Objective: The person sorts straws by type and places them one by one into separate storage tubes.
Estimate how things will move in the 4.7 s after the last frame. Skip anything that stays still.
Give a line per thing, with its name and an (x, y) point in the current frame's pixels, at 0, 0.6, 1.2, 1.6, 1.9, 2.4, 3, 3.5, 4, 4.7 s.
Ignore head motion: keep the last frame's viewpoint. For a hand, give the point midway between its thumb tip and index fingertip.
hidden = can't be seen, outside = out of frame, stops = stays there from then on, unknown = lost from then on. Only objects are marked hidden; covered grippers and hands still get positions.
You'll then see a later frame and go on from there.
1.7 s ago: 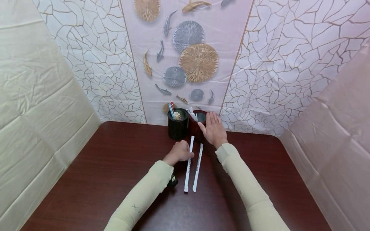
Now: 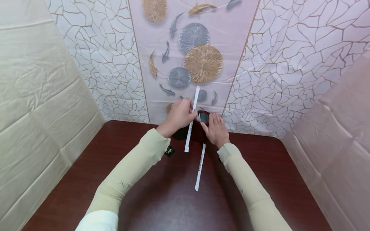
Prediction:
white paper-wrapped straw: (193, 119) (196, 91) (200, 88) (199, 98) hidden hidden hidden hidden hidden hidden
left hand: (197, 111) (201, 88) (203, 86) (204, 96) (204, 99) (202, 100) (198, 131) (200, 153) (203, 162) (204, 160)

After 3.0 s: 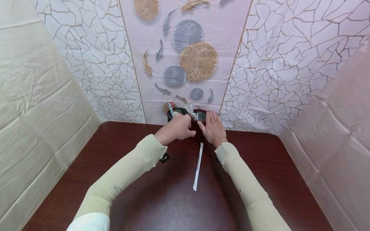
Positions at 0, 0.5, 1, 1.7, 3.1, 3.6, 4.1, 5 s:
white paper-wrapped straw: (198, 166) (198, 166) (198, 166) (197, 166) (191, 161) (187, 151) (185, 128) (194, 82)
left hand: (194, 131) (197, 153) (200, 161) (202, 159) (197, 154) (191, 145) (188, 125) (196, 83)

